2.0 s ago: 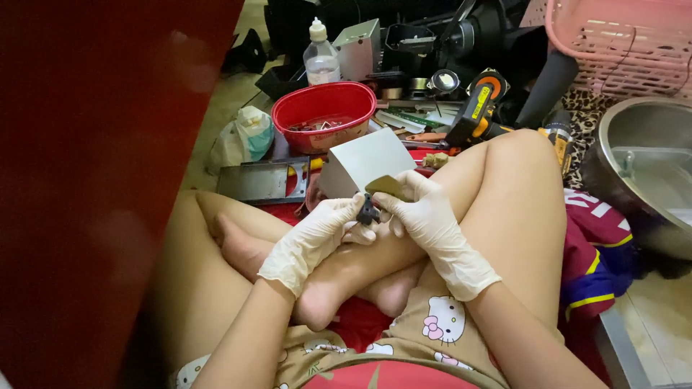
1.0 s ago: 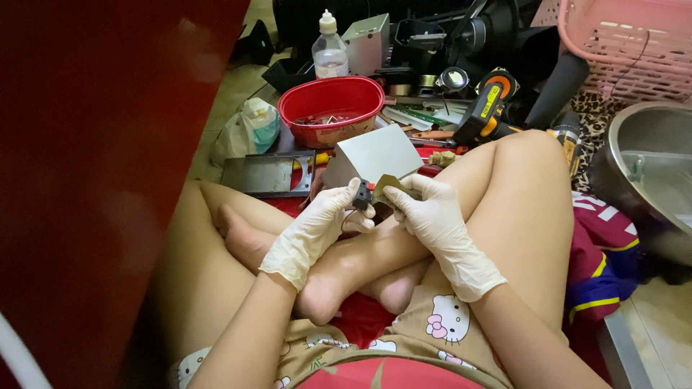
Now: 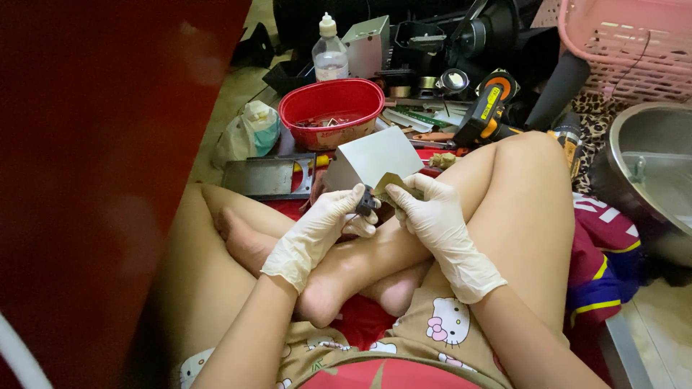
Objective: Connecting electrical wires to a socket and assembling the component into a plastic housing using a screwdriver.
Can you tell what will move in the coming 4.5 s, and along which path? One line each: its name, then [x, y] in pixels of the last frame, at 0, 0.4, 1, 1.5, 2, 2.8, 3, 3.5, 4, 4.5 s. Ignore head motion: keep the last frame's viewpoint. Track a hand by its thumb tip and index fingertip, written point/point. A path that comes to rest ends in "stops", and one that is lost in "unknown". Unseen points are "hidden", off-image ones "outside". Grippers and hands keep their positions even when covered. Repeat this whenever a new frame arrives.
black terminal socket with red and black wires: [367, 201] [358, 193] [367, 199] [376, 212] [361, 193] [341, 182] [373, 211] [364, 199] [366, 202] [360, 198]
left hand: [362, 185]/[370, 201] [350, 174]/[365, 189] [362, 181]/[373, 198] [374, 193]/[379, 208] [353, 176]/[365, 193] [331, 164]/[350, 176] [370, 193]/[377, 202] [359, 180]/[369, 194] [364, 182]/[373, 197] [355, 180]/[366, 195]

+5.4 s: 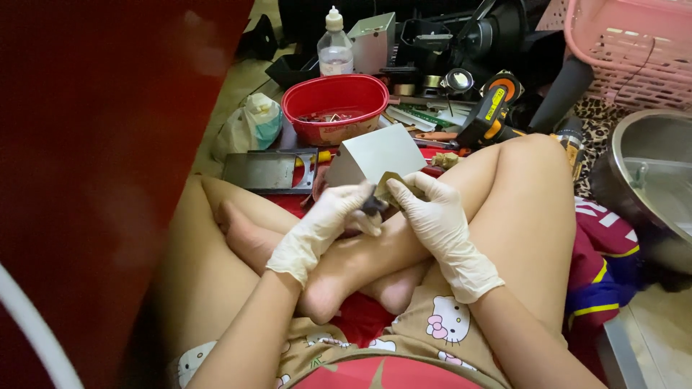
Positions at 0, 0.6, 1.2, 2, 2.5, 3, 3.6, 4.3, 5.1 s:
black terminal socket with red and black wires: [372, 204] [363, 190] [325, 173] [325, 91] [418, 58] [421, 83] [406, 88] [390, 90] [366, 100]
small piece of sandpaper: [390, 185] [390, 188] [407, 115] [371, 84] [423, 108] [421, 135] [424, 131] [422, 135] [420, 139]
left hand: [372, 182]/[378, 193] [357, 173]/[368, 188] [323, 179]/[330, 168] [302, 81]/[340, 91] [416, 33]/[416, 65] [416, 48]/[421, 76] [422, 73]/[427, 87] [402, 69]/[404, 82] [374, 73]/[388, 91]
right hand: [387, 186]/[392, 189] [385, 190]/[391, 194] [414, 123]/[415, 111] [371, 77]/[375, 83] [421, 95]/[428, 101] [419, 119]/[424, 122] [417, 111]/[421, 122] [415, 98]/[421, 111] [411, 129]/[408, 145]

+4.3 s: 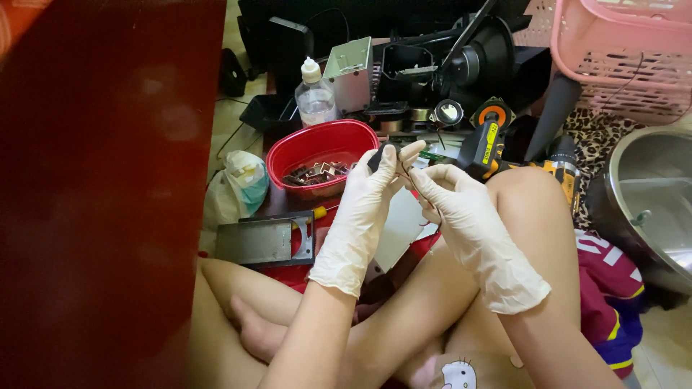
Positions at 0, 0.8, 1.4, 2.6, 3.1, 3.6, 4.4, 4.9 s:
black terminal socket with red and black wires: [381, 159] [354, 171] [346, 172] [273, 180] [291, 165] [365, 161] [350, 163] [409, 220]
small piece of sandpaper: [416, 194] [413, 197] hidden [377, 150] [322, 152] stops
left hand: [394, 143]/[396, 149] [362, 148]/[377, 157] [348, 149]/[365, 156] [268, 163]/[289, 170] [295, 149]/[312, 161] [387, 156]/[377, 161] [373, 161]/[363, 166] [427, 246]/[414, 242]
right hand: [410, 168]/[416, 176] [407, 200]/[405, 216] [408, 201]/[405, 208] [378, 138]/[383, 155] [344, 134]/[339, 153] [390, 167]/[389, 182] [409, 187]/[411, 208] [418, 222]/[405, 218]

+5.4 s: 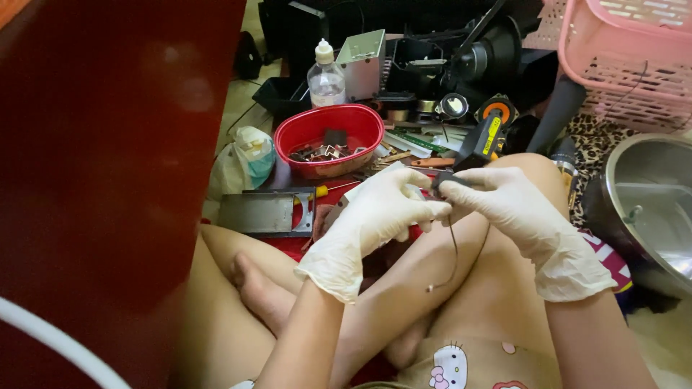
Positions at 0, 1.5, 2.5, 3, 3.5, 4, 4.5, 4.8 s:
black terminal socket with red and black wires: [447, 182] [502, 166] [480, 174] [466, 180] [432, 189] [400, 180] [374, 173] [382, 164]
grey plastic speaker housing: [370, 192] [347, 156] [371, 212] [373, 210] stops
left hand: [442, 208]/[432, 189] [301, 183]/[315, 177] [325, 227]/[331, 230] [329, 224]/[323, 237] [329, 176]/[320, 163] [393, 184]/[400, 165] [381, 184]/[382, 174] [389, 178]/[381, 173]
right hand: [451, 190]/[442, 187] [513, 164]/[490, 163] [478, 185]/[476, 168] [457, 195]/[461, 173] [423, 211]/[426, 178] [399, 201]/[396, 167] [368, 188]/[373, 161] [389, 159]/[386, 155]

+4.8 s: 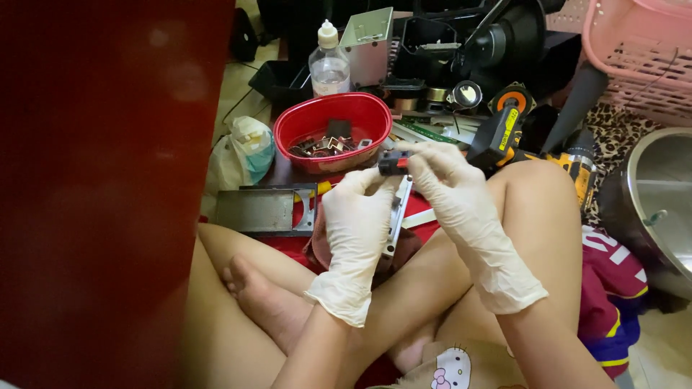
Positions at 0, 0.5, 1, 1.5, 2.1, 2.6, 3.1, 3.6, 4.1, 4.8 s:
black terminal socket with red and black wires: [395, 163] [395, 182] [438, 209] [436, 211] [430, 218] [445, 235] [461, 265] [441, 257] [489, 252] [468, 249]
left hand: [402, 177]/[393, 171] [388, 174]/[393, 165] [427, 195]/[427, 166] [431, 191]/[408, 177] [429, 199]/[391, 181] [445, 225]/[410, 199] [436, 163]/[421, 154] [412, 156]/[414, 158] [438, 156]/[431, 169] [435, 140]/[434, 148]
right hand: [404, 159]/[400, 154] [420, 158]/[405, 218] [445, 147]/[419, 150] [437, 161]/[423, 166] [443, 155]/[422, 170] [489, 137]/[465, 148] [419, 173]/[422, 197] [406, 182]/[411, 193] [450, 193]/[448, 192] [473, 176]/[462, 184]

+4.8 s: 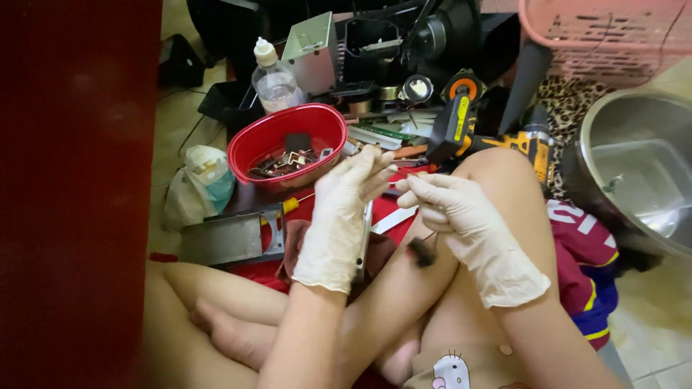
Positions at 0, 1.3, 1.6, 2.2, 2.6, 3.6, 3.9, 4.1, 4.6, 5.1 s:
black terminal socket with red and black wires: [421, 252] [439, 253] [443, 253] [433, 244] [435, 231] hidden hidden hidden hidden hidden
grey plastic speaker housing: [361, 238] [335, 246] [350, 233] [346, 233] [350, 232] [345, 233] stops
left hand: [369, 149]/[374, 154] [317, 254]/[340, 198] [339, 266]/[332, 193] stops
right hand: [412, 178]/[405, 186] [408, 185]/[399, 190] [383, 215]/[384, 222] [370, 252]/[367, 252] [372, 248]/[372, 245] [357, 229]/[357, 240] [349, 231]/[355, 236] [357, 221]/[362, 229] [361, 230]/[357, 226] [360, 219]/[358, 214]

